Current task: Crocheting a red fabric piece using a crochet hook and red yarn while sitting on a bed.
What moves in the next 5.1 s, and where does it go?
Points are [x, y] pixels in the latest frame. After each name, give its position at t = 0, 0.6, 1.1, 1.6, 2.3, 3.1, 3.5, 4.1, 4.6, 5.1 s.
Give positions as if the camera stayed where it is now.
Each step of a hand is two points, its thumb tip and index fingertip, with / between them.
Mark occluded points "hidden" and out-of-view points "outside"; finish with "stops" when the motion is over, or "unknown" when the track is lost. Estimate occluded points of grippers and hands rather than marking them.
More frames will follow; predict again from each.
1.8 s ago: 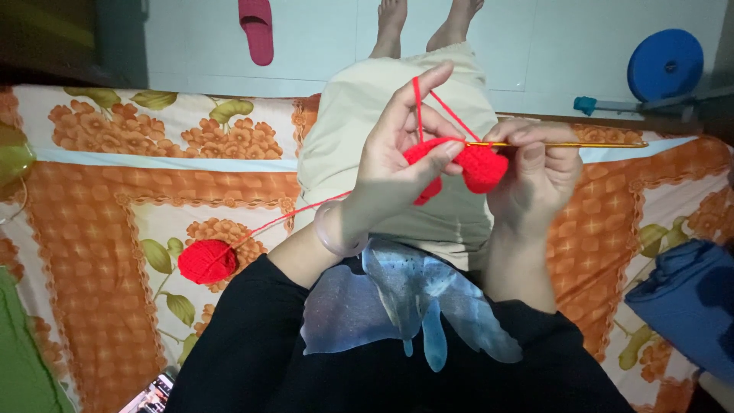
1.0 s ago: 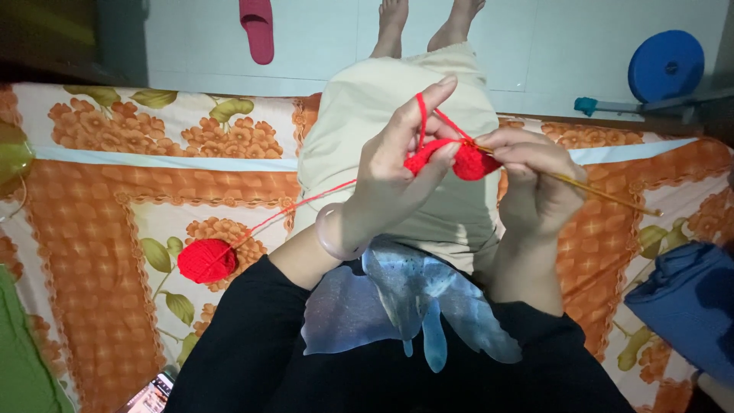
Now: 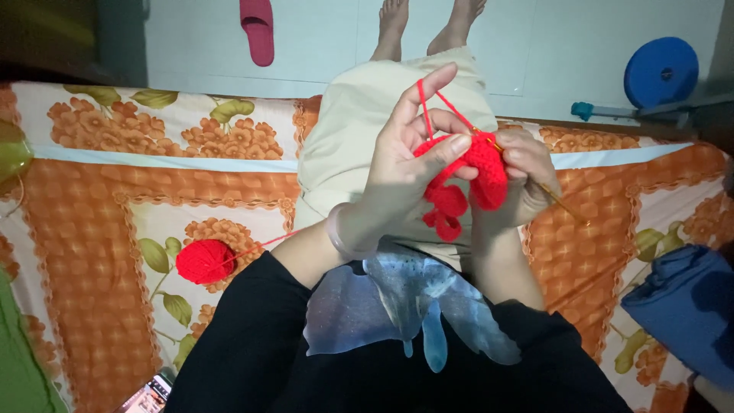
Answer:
gold crochet hook: [537, 184] [560, 169] [538, 149] [545, 151] [515, 134] [565, 171] [573, 169] [523, 153] [551, 144] [546, 148]
red crocheted fabric piece: [470, 164] [461, 155] [467, 154] [475, 154] [470, 144] [459, 165] [453, 178] [455, 161] [483, 165] [480, 166]
left hand: [468, 140]/[451, 70] [454, 139]/[448, 80] [466, 147]/[455, 86] [470, 149]/[461, 89] [462, 129]/[451, 74] [466, 162]/[464, 84] [464, 168]/[476, 106] [472, 157]/[476, 93] [472, 167]/[477, 94] [470, 159]/[474, 85]
right hand: [516, 170]/[507, 160] [532, 164]/[514, 154] [523, 153]/[509, 145] [531, 146]/[513, 139] [511, 127]/[500, 115] [536, 166]/[513, 160] [545, 164]/[524, 163] [512, 157]/[489, 148] [542, 141]/[521, 144] [535, 145]/[515, 144]

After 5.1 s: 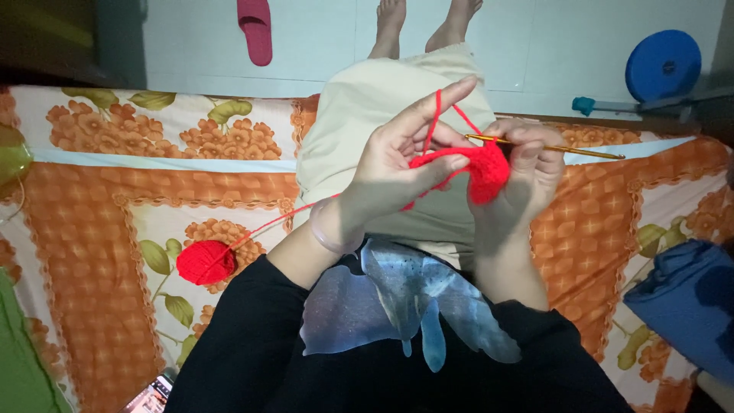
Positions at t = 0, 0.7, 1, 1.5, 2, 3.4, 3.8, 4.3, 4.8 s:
gold crochet hook: [544, 147] [557, 142] [572, 143] [579, 177] [514, 206] [562, 169] [562, 168] [532, 152] [538, 150]
red crocheted fabric piece: [477, 165] [479, 169] [476, 172] [465, 171] [461, 159] [461, 164] [461, 164] [466, 161] [473, 158]
left hand: [466, 158]/[469, 83] [466, 156]/[468, 90] [462, 153]/[466, 95] [458, 149]/[463, 98] [457, 149]/[443, 84] [459, 145]/[461, 87] [455, 145]/[462, 91] [473, 159]/[471, 103] [473, 158]/[470, 112]
right hand: [532, 143]/[512, 142] [539, 141]/[523, 142] [544, 149]/[528, 145] [532, 166]/[509, 155] [493, 173]/[483, 158] [536, 166]/[517, 158] [540, 168]/[521, 160] [525, 159]/[509, 152] [530, 145]/[509, 139]

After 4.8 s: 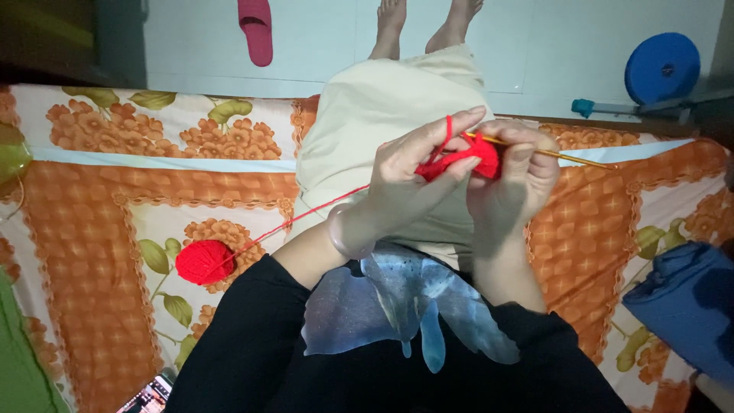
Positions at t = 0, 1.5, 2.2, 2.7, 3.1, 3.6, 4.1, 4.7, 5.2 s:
gold crochet hook: [537, 150] [543, 151] [533, 160] [512, 141] [528, 158] [553, 173] [566, 173] [536, 154] [533, 143]
red crocheted fabric piece: [473, 158] [484, 164] [474, 169] [472, 152] [467, 166] [459, 168] [450, 182] [459, 165] [474, 163]
left hand: [472, 158]/[470, 112] [465, 161]/[472, 85] [472, 158]/[453, 78] [467, 142]/[472, 119] [466, 151]/[442, 67] [463, 156]/[453, 77] [457, 165]/[472, 92] [466, 153]/[471, 91] [467, 162]/[474, 83]
right hand: [530, 146]/[508, 140] [517, 150]/[506, 147] [521, 158]/[514, 151] [500, 135]/[492, 117] [507, 154]/[499, 144] [519, 163]/[505, 160] [537, 163]/[516, 168] [514, 155]/[500, 154] [532, 142]/[512, 140]

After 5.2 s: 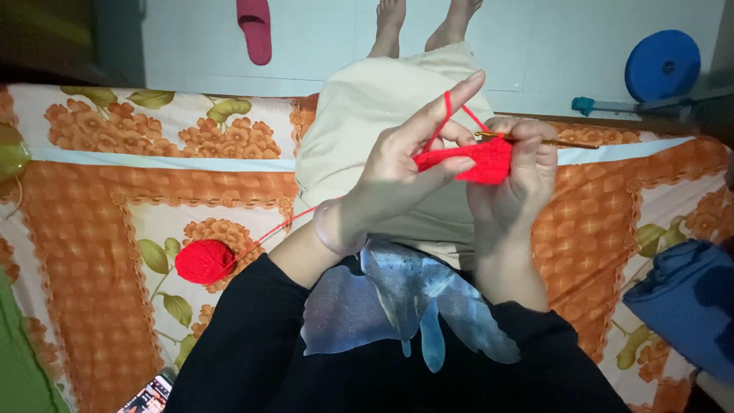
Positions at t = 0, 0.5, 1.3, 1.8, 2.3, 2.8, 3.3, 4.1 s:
gold crochet hook: [536, 140] [555, 139] [576, 138] [531, 169] [523, 191] [552, 184] [564, 164] [520, 159]
red crocheted fabric piece: [476, 161] [475, 161] [462, 167] [461, 158] [465, 167] [461, 164] stops
left hand: [469, 160]/[475, 79] [464, 151]/[470, 81] [461, 148]/[469, 85] [454, 143]/[465, 92] [469, 147]/[457, 78] [458, 145]/[457, 79] [455, 145]/[463, 88] [473, 163]/[479, 101]
right hand: [534, 139]/[513, 137] [537, 138]/[520, 140] [535, 141]/[519, 140] [526, 165]/[484, 152] [504, 160]/[496, 158] [525, 162]/[510, 166] [537, 161]/[517, 156] [490, 155]/[483, 146]

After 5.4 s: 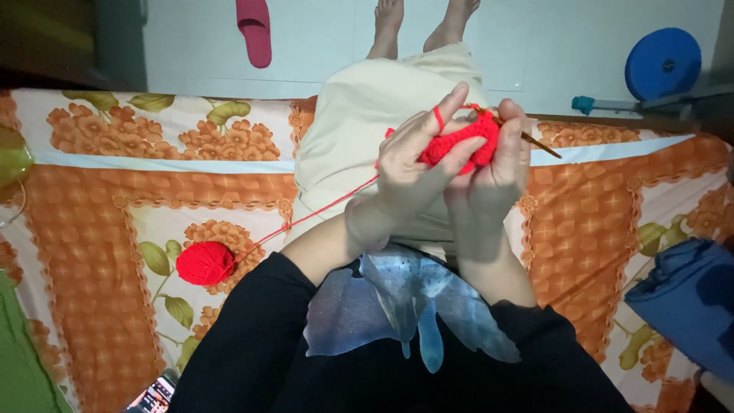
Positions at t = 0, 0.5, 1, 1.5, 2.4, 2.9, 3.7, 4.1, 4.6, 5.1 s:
gold crochet hook: [520, 133] [525, 135] [525, 139] [525, 143] [558, 185] [571, 156] [527, 148] [508, 154] [525, 146] [627, 312]
red crocheted fabric piece: [464, 143] [467, 151] [489, 159] [469, 160] [460, 172] [454, 181] [457, 157] [456, 163] [469, 162] [467, 284]
left hand: [472, 138]/[458, 93] [473, 149]/[470, 83] [441, 149]/[442, 76] [476, 156]/[430, 56] [466, 160]/[443, 63] [463, 164]/[465, 68] [463, 148]/[460, 78] [466, 153]/[450, 75] [456, 141]/[437, 59] [445, 271]/[471, 247]
right hand: [518, 127]/[504, 107] [521, 133]/[499, 128] [540, 135]/[526, 131] [514, 141]/[498, 142] [517, 164]/[504, 166] [537, 155]/[521, 160] [512, 147]/[497, 137] [494, 152]/[480, 143] [513, 146]/[497, 138] [535, 165]/[519, 175]

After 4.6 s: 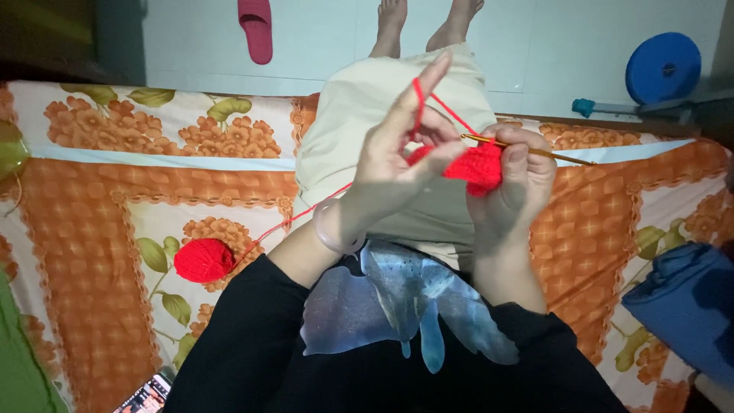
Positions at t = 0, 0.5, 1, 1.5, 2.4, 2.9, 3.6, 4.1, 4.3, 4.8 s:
gold crochet hook: [529, 150] [629, 317] [506, 199] [550, 144] [529, 180] [529, 187] [528, 177] [545, 181] [550, 190] [526, 228]
red crocheted fabric piece: [473, 165] [469, 287] [483, 208] [491, 159] [473, 191] [452, 201] [456, 198] [445, 196] [443, 195] [440, 190]
left hand: [460, 144]/[443, 62] [449, 275]/[475, 250] [404, 242]/[425, 236] [448, 152]/[424, 60] [445, 187]/[461, 136] [457, 202]/[455, 136] [452, 186]/[450, 138] [445, 183]/[443, 134] [443, 183]/[441, 134] [443, 187]/[436, 142]
right hand: [517, 149]/[500, 142] [538, 169]/[522, 178] [544, 187]/[534, 189] [543, 138]/[527, 128] [516, 175]/[500, 163] [509, 182]/[494, 176] [513, 175]/[493, 176] [525, 180]/[505, 177] [520, 186]/[500, 180] [470, 199]/[465, 188]

